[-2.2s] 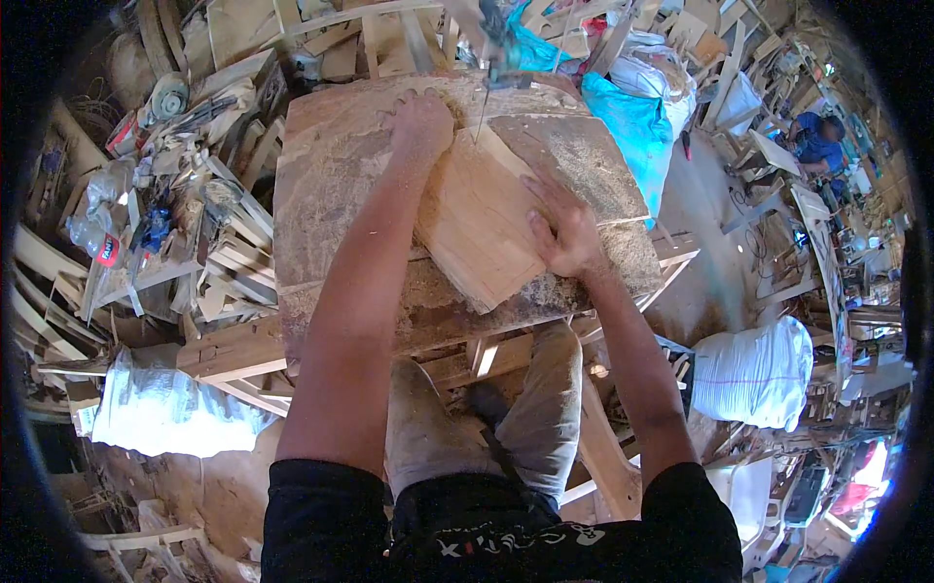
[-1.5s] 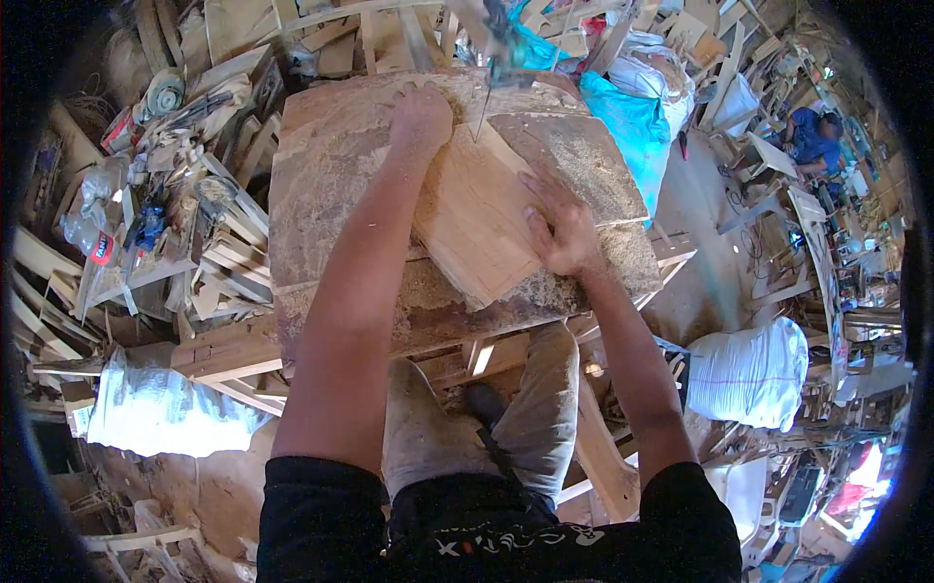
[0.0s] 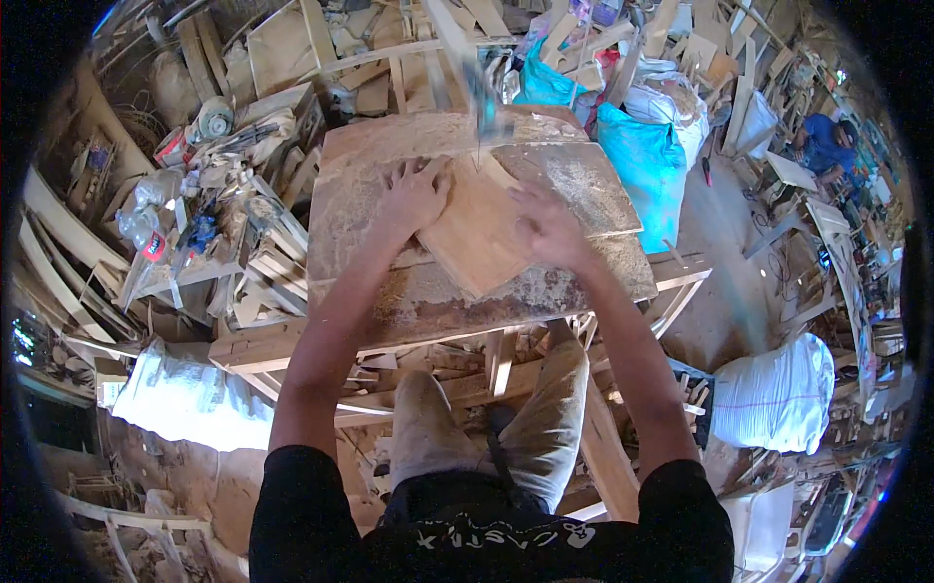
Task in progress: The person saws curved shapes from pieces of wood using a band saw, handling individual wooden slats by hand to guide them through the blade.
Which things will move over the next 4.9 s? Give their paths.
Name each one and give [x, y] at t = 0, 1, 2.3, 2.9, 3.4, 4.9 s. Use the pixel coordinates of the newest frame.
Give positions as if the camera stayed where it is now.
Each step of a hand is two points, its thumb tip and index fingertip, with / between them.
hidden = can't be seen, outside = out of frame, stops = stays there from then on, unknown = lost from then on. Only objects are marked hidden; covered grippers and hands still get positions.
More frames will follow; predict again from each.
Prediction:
wide light wooden board: [476, 224] [481, 225] [480, 217] [479, 213] [477, 210] [473, 201]
left hand: [443, 179]/[440, 156] [454, 169]/[455, 156] [454, 162]/[455, 151] [453, 157]/[452, 149] [453, 153]/[451, 145] [449, 146]/[450, 141]
right hand: [524, 219]/[516, 191] [535, 202]/[527, 188] [533, 192]/[529, 183] [531, 189]/[525, 179] [531, 187]/[523, 175] [523, 180]/[518, 169]

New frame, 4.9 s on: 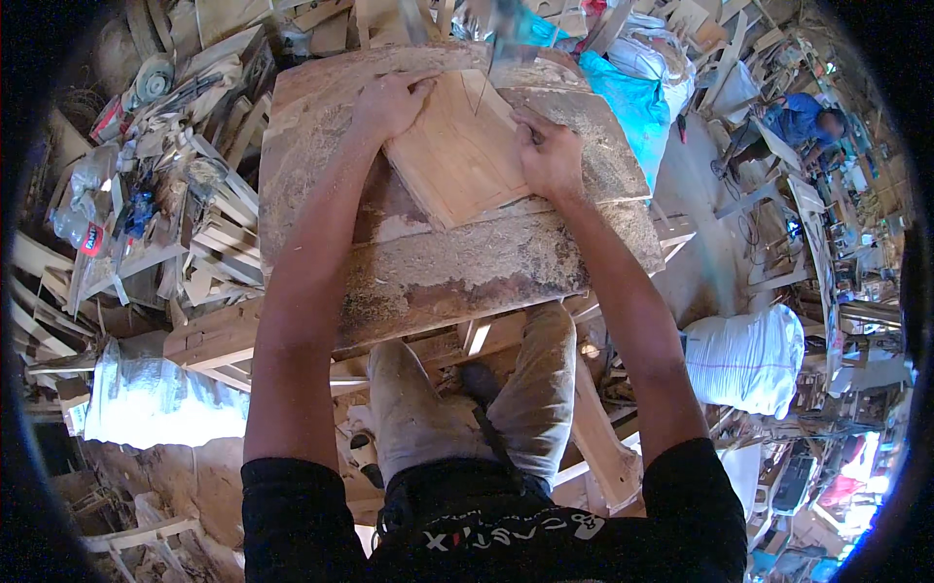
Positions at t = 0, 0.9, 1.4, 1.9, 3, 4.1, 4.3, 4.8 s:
wide light wooden board: [458, 150] [452, 143] [448, 141] [451, 137] [447, 129] [436, 116] [441, 115] [442, 111]
left hand: [431, 85]/[429, 79] [431, 75]/[428, 68] [428, 72]/[426, 62] [433, 70]/[433, 64] [435, 63]/[434, 59] [459, 188]/[441, 113] [458, 185]/[442, 112] [459, 177]/[441, 106]
right hand: [523, 129]/[515, 116] [517, 124]/[512, 111] [516, 124]/[512, 108] [516, 122]/[510, 106] [514, 123]/[508, 105] [496, 104]/[492, 83] stops

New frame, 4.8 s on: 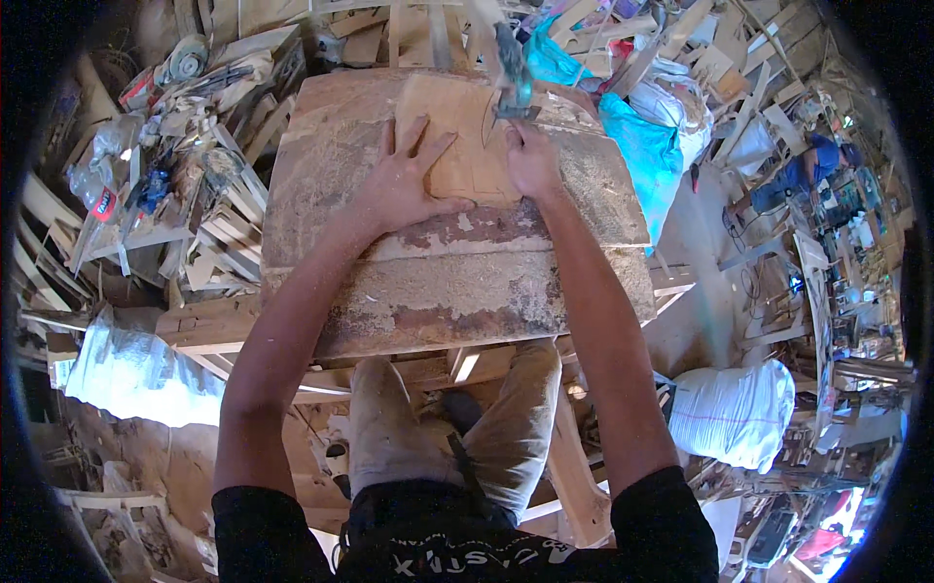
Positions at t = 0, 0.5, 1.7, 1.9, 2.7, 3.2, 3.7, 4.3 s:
right hand: [510, 132]/[508, 113] [507, 133]/[508, 111] [507, 128]/[506, 111] [507, 126]/[508, 103] [498, 118]/[509, 99] [507, 133]/[521, 112] [499, 135]/[510, 127] [499, 129]/[511, 115]

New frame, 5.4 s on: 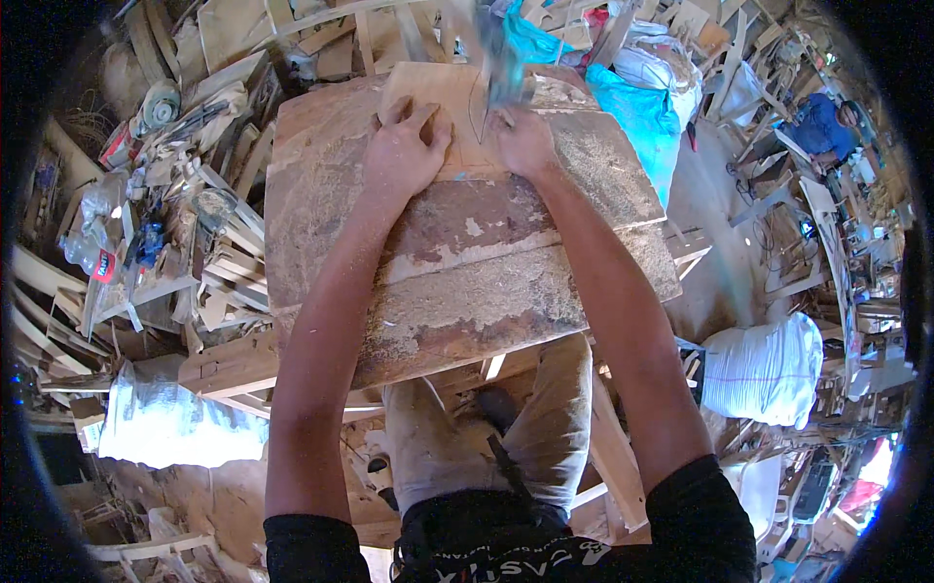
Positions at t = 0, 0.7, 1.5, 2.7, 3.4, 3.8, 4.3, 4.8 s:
wide light wooden board: [442, 118] [440, 116] [438, 114] [440, 106] [406, 100] [418, 100] [372, 105] [383, 114]
narrow curved wood offcut: hidden hidden hidden hidden hidden hidden [461, 67] [470, 88]
left hand: [447, 127]/[434, 106] [447, 122]/[431, 100] [444, 118]/[430, 99] [450, 113]/[436, 93] [416, 115]/[414, 93] [408, 110]/[409, 89] [393, 121]/[389, 97] [389, 141]/[402, 115]
right hand: [485, 115]/[502, 91] [485, 110]/[498, 92] [478, 114]/[488, 112] [483, 102]/[493, 95] [451, 106]/[469, 100] [462, 99]/[479, 82] [448, 107]/[465, 82] [467, 116]/[474, 117]

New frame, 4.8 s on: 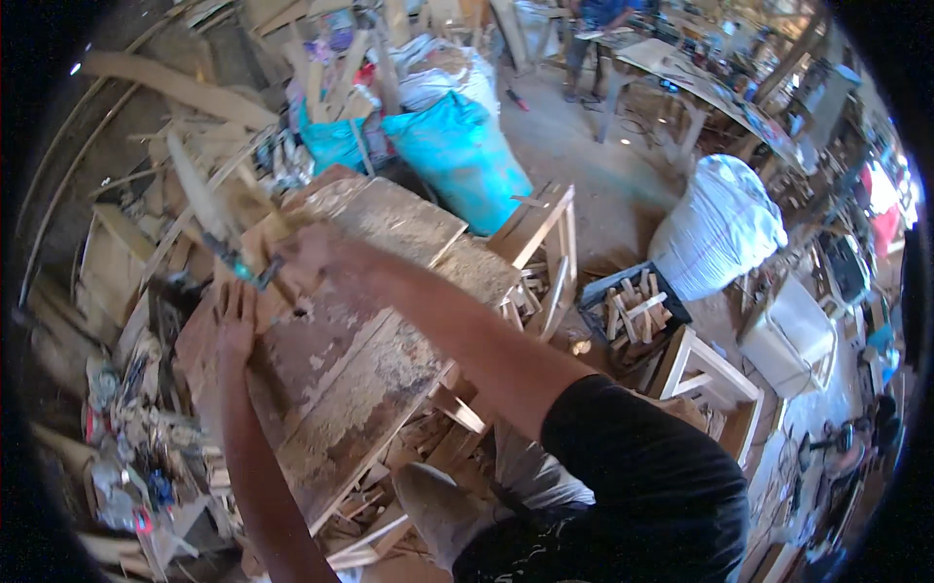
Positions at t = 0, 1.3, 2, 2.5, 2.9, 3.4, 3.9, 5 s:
wide light wooden board: [233, 299] [243, 419] [230, 426] [255, 429] [317, 442] [419, 414] [400, 352] [365, 348]
narrow curved wood offcut: [271, 236] [611, 348] [526, 293] hidden hidden hidden hidden hidden
left hand: [251, 316]/[247, 289] [253, 454]/[232, 429] [208, 363]/[193, 346] [215, 437]/[193, 425] [255, 468]/[228, 445] [386, 474]/[374, 459] [298, 494]/[280, 478] [273, 295]/[246, 284]
right hand: [283, 261]/[293, 252] [632, 352]/[606, 348] [519, 313]/[533, 290] [561, 409]/[563, 402] [485, 414]/[477, 407] [450, 451]/[448, 417] [450, 363]/[450, 312] [418, 425]/[371, 351]

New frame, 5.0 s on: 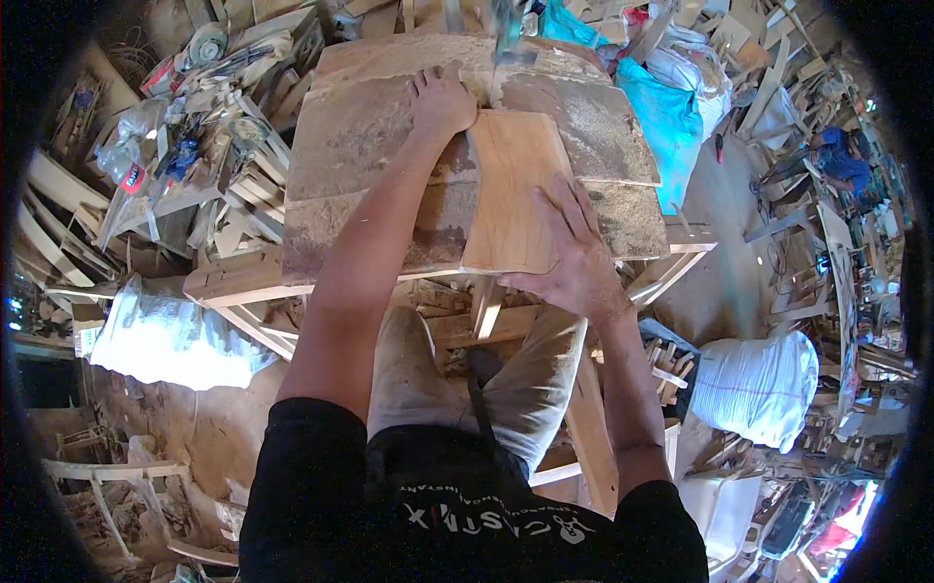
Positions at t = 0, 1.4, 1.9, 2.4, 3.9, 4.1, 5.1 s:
wide light wooden board: [515, 189] [521, 175] [525, 173] [528, 170] [487, 148] [488, 149] [498, 154]
left hand: [467, 90]/[449, 63] [472, 81]/[454, 61] [472, 81]/[455, 62] [470, 80]/[460, 61] [445, 65]/[440, 60] [445, 65]/[439, 61] [460, 80]/[461, 64]
right hand: [510, 281]/[542, 192] [519, 258]/[542, 173] [527, 257]/[546, 170] [528, 254]/[547, 167] [506, 235]/[532, 155] [505, 236]/[529, 155] [533, 196]/[546, 165]

